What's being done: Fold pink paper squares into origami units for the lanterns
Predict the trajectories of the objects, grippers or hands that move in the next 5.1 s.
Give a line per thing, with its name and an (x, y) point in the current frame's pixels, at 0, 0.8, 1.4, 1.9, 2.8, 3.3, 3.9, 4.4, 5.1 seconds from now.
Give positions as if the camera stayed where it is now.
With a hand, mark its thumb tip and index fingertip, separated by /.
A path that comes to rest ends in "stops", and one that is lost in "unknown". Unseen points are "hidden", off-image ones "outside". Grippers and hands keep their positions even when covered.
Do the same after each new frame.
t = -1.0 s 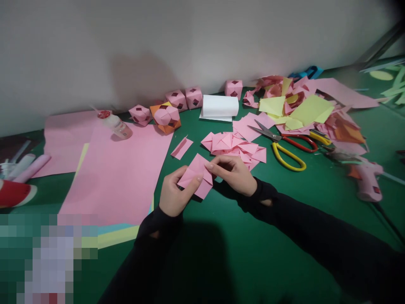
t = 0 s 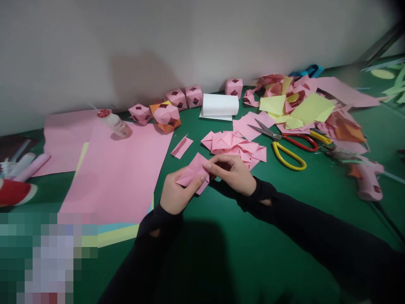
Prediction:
folded pink paper square: (195, 172) (192, 171) (190, 170) (188, 169) (191, 165) (190, 164) (178, 163) (185, 164) (192, 167)
left hand: (206, 176)/(202, 181) (199, 170)/(200, 171) (197, 169)/(194, 179) (195, 168)/(192, 180) (195, 167)/(194, 172) (193, 164)/(191, 173) (185, 163)/(181, 172) (190, 165)/(189, 176) (198, 171)/(195, 178)
right hand: (203, 169)/(206, 172) (201, 168)/(206, 173) (197, 177)/(206, 181) (195, 182)/(204, 183) (202, 170)/(209, 170) (198, 181)/(213, 182) (201, 174)/(202, 178) (201, 181)/(203, 179) (197, 183)/(207, 183)

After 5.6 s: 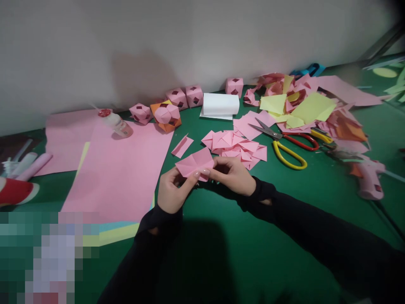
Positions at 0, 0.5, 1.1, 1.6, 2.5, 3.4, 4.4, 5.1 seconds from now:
left hand: (199, 172)/(198, 171) (200, 173)/(200, 179) (203, 177)/(201, 172) (198, 169)/(197, 171) (203, 172)/(203, 180) (202, 171)/(201, 181) (203, 174)/(204, 177) (197, 169)/(197, 181)
right hand: (200, 175)/(211, 178) (200, 175)/(212, 177) (198, 186)/(208, 181) (202, 171)/(205, 172) (203, 161)/(208, 166) (203, 166)/(209, 169) (206, 163)/(215, 175) (199, 178)/(207, 180)

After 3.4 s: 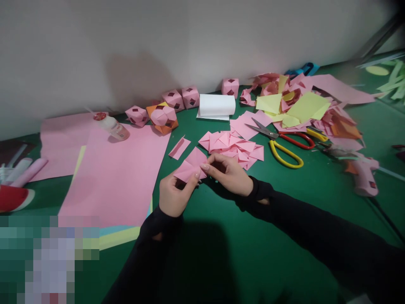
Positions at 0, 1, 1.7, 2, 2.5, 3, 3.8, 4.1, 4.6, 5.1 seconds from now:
folded pink paper square: (192, 166) (193, 171) (188, 166) (187, 165) (184, 164) (192, 167) (187, 161) (188, 161) (191, 161) (201, 166)
left hand: (200, 173)/(199, 182) (200, 176)/(201, 179) (195, 171)/(195, 183) (194, 169)/(195, 183) (192, 167)/(193, 180) (199, 172)/(197, 173) (186, 162)/(185, 169) (186, 162)/(186, 168) (193, 165)/(189, 171) (203, 172)/(198, 176)
right hand: (200, 168)/(206, 171) (203, 165)/(212, 177) (197, 180)/(205, 181) (198, 173)/(204, 181) (198, 179)/(203, 180) (202, 165)/(204, 163) (209, 156)/(204, 172) (204, 164)/(203, 174) (200, 173)/(204, 175) (198, 183)/(203, 177)

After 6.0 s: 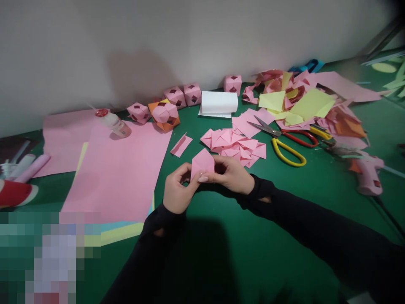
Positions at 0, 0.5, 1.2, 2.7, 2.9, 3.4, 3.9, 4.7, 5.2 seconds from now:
folded pink paper square: (202, 165) (203, 166) (196, 160) (197, 159) (196, 159) (198, 161) (199, 162) stops
left hand: (208, 174)/(201, 177) (209, 174)/(202, 178) (198, 165)/(198, 172) (203, 167)/(202, 167) (201, 167)/(202, 165) (203, 168)/(204, 166) (203, 169)/(203, 168) stops
right hand: (198, 182)/(201, 173) (199, 186)/(204, 176) (203, 166)/(210, 167) (204, 165)/(209, 167) (203, 167)/(207, 168) (204, 166)/(205, 166) (204, 166)/(205, 167) (205, 163)/(206, 168) (207, 157)/(214, 171)

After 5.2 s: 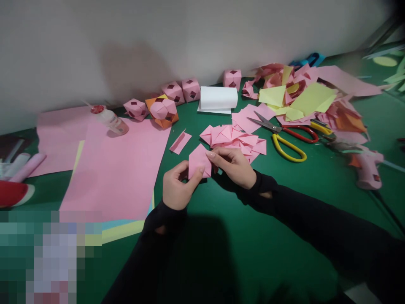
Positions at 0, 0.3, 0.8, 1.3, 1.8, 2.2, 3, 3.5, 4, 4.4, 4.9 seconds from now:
folded pink paper square: (200, 161) (192, 158) (191, 157) (191, 158) (196, 158) (196, 156) (190, 160) (188, 160) (193, 164) (198, 167) (197, 166)
left hand: (205, 167)/(203, 168) (197, 163)/(196, 165) (195, 161)/(194, 169) (196, 162)/(194, 168) (193, 159)/(195, 169) (197, 161)/(195, 168) (189, 157)/(189, 163) (184, 156)/(185, 164) (194, 160)/(194, 166) (200, 165)/(198, 169) (199, 164)/(197, 171)
right hand: (206, 154)/(214, 168) (200, 165)/(208, 173) (199, 170)/(204, 175) (199, 171)/(208, 175) (200, 170)/(209, 173) (201, 167)/(209, 172) (201, 166)/(209, 166) (206, 159)/(205, 166) (201, 170)/(205, 169) (199, 175)/(212, 171) (200, 172)/(213, 170)

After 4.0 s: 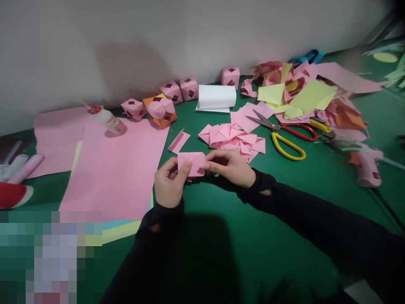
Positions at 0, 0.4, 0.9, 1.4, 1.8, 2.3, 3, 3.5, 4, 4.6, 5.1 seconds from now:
left hand: (192, 159)/(192, 165) (199, 164)/(197, 169) (197, 164)/(196, 171) (196, 164)/(196, 171) (198, 164)/(197, 166) (195, 160)/(194, 163) (198, 163)/(197, 163) stops
right hand: (199, 169)/(203, 169) (197, 174)/(211, 170) (198, 172)/(212, 170) (198, 168)/(210, 168) (197, 168)/(212, 167) (198, 167)/(203, 168) (198, 166)/(209, 168) (201, 164)/(205, 164) (202, 165)/(206, 165) (200, 164)/(210, 164) (200, 163)/(210, 164)

